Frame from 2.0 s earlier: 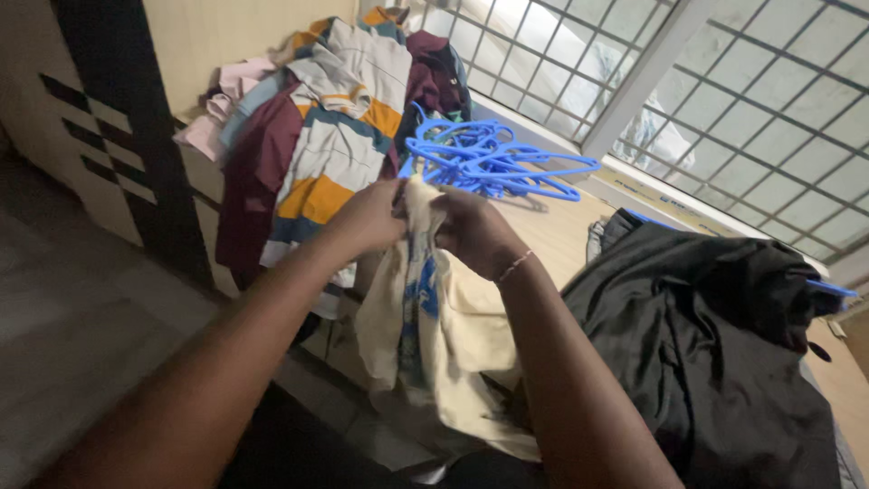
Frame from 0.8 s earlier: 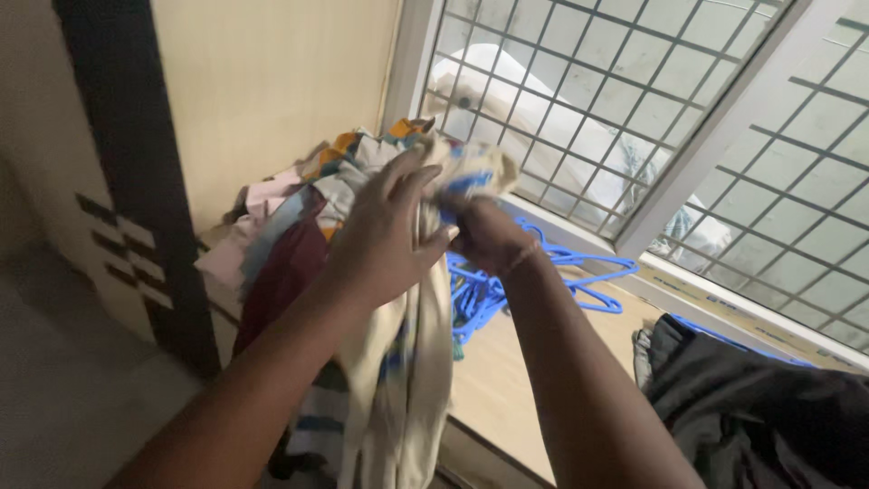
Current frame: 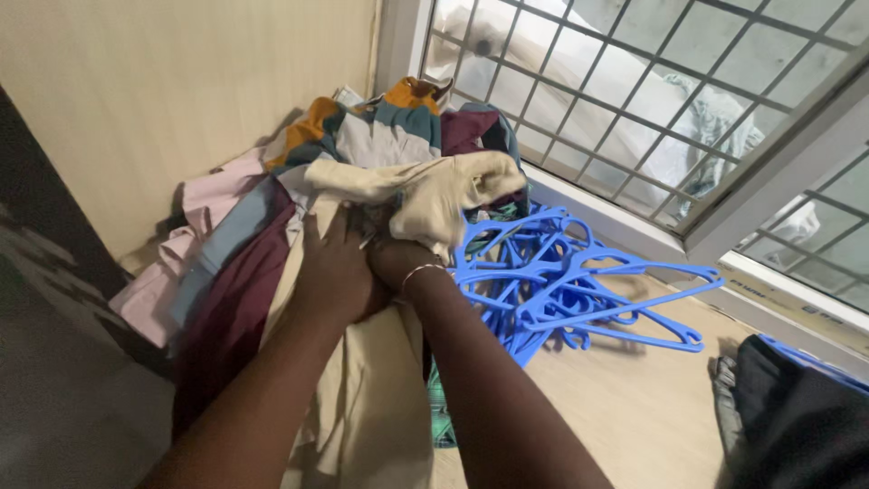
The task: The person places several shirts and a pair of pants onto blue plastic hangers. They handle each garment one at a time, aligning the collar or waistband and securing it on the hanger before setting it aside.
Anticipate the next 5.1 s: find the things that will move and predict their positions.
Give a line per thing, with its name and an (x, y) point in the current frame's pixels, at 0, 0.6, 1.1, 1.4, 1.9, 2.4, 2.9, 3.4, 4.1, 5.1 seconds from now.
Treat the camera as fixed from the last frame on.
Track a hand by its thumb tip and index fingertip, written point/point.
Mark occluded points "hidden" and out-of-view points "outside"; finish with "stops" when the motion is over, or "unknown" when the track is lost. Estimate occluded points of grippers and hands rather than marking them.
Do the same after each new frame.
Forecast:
cream T-shirt with blue print: (373, 292) (374, 304) (353, 302) (346, 316) stops
black pants: (808, 435) (808, 435) (808, 435) (808, 435) outside outside outside outside outside outside
blue plastic hanger: outside outside outside outside outside outside outside outside (709, 483) (587, 441)
left hand: (371, 267)/(362, 236) (371, 267)/(371, 229) (376, 307)/(360, 261) (445, 378)/(447, 349) (617, 485)/(596, 431) (593, 455)/(579, 428) outside/(580, 465) (572, 446)/(558, 425) (583, 455)/(565, 432) (596, 470)/(573, 450)
right hand: (371, 246)/(379, 236) (382, 288)/(372, 257) (534, 379)/(547, 331) (686, 462)/(726, 422) (720, 488)/(735, 441) outside/(554, 480) outside outside outside outside/(669, 434)

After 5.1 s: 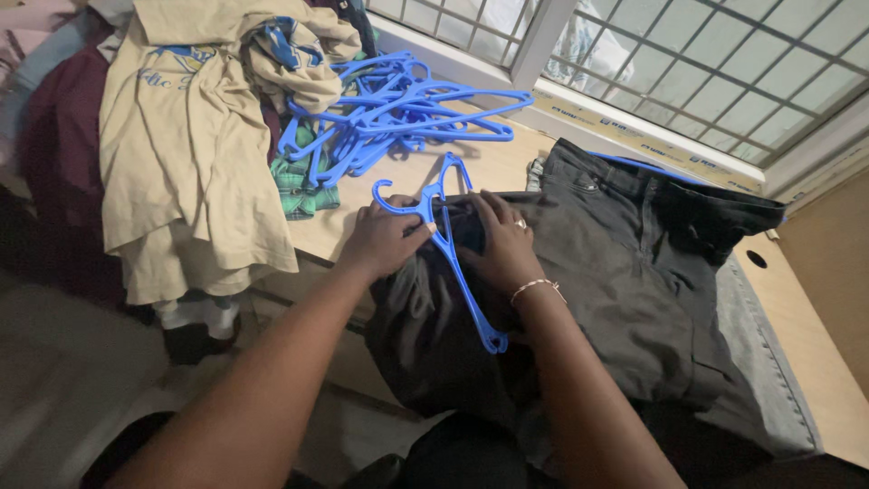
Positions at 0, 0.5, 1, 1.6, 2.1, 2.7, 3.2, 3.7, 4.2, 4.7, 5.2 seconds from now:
black pants: (502, 299) (494, 290) (497, 285) (522, 289) (538, 273) (524, 268) (515, 290) (529, 247) (532, 264) (546, 272) (570, 262)
blue plastic hanger: (448, 247) (446, 236) (442, 231) (447, 234) (472, 192) (433, 213) (420, 227) (414, 227) (417, 226) (416, 228) (410, 222)
left hand: (431, 233)/(420, 232) (424, 222)/(414, 218) (419, 215)/(412, 229) (458, 257)/(438, 234) (445, 202)/(441, 191) (404, 234)/(404, 208) (391, 232)/(393, 216) (394, 233)/(390, 232) (392, 233)/(392, 224) stops
right hand: (460, 253)/(474, 195) (536, 226)/(530, 218) (511, 234)/(535, 201) (462, 287)/(492, 195) (624, 218)/(629, 202) (562, 230)/(568, 195) (449, 229)/(456, 203) (622, 178)/(620, 171) (565, 215)/(573, 159) (443, 239)/(447, 224) (612, 215)/(619, 217)

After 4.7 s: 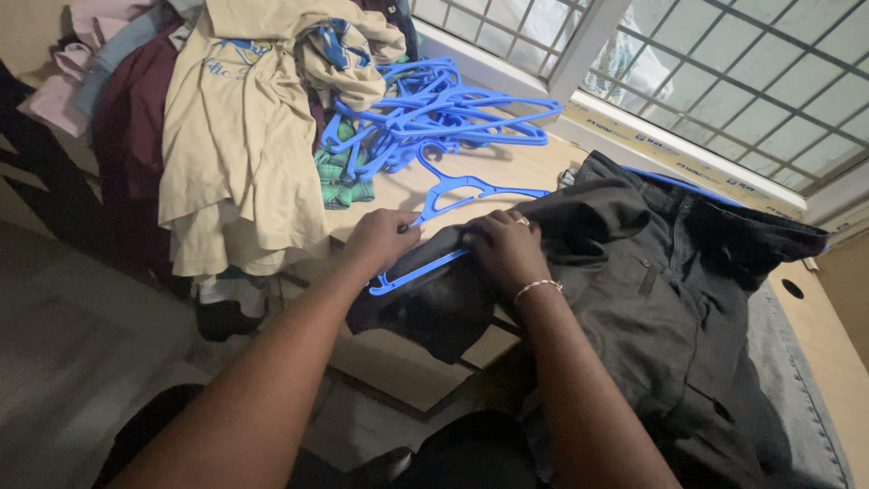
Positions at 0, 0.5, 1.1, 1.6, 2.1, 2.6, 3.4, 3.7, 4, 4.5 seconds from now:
black pants: (570, 278) (591, 274) (604, 283) (610, 286) (624, 280) (637, 261) (599, 267) (594, 260) (556, 267) (535, 253)
blue plastic hanger: (456, 220) (455, 214) (452, 207) (461, 207) (471, 197) (502, 131) (450, 200) (445, 197) (450, 173) (444, 189)
left hand: (420, 230)/(420, 221) (420, 227)/(422, 220) (421, 221)/(420, 209) (422, 225)/(423, 214) (427, 222)/(425, 208) (451, 159)/(451, 142) (413, 221)/(412, 202) (412, 216)/(412, 201) stops
right hand: (470, 240)/(474, 226) (636, 231)/(643, 234) (535, 231)/(546, 206) (644, 193)/(648, 190) (687, 167)/(691, 167) (698, 179)/(699, 165) (506, 198)/(509, 196) (496, 197)/(498, 205) (492, 149)/(479, 145) (680, 126)/(676, 117)

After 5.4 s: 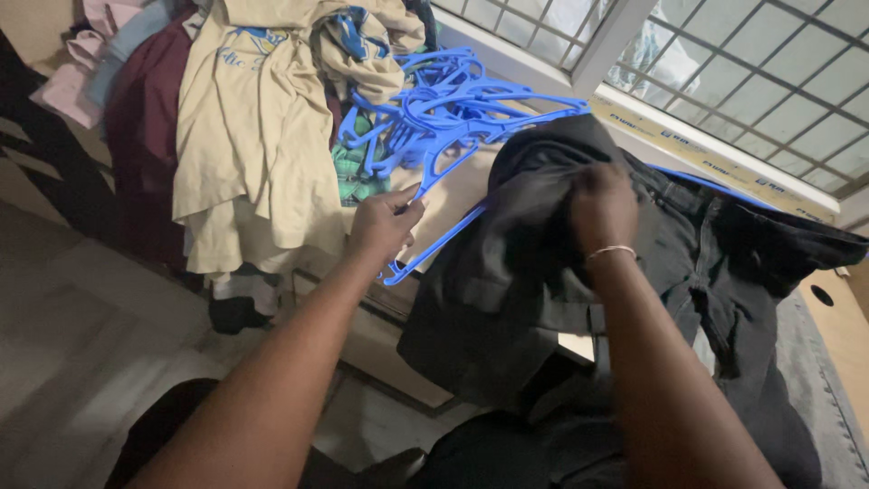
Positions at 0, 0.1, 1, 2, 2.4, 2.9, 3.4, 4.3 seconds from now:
black pants: (536, 265) (538, 261) (511, 279) (519, 266) (536, 238) (539, 243) (557, 244) (581, 245)
right hand: (585, 179)/(582, 170) (628, 178)/(629, 169) (548, 176)/(534, 153) (590, 227)/(596, 211) (669, 197)/(662, 179) (602, 220)/(621, 175) (500, 232)/(522, 204) (660, 251)/(650, 250)

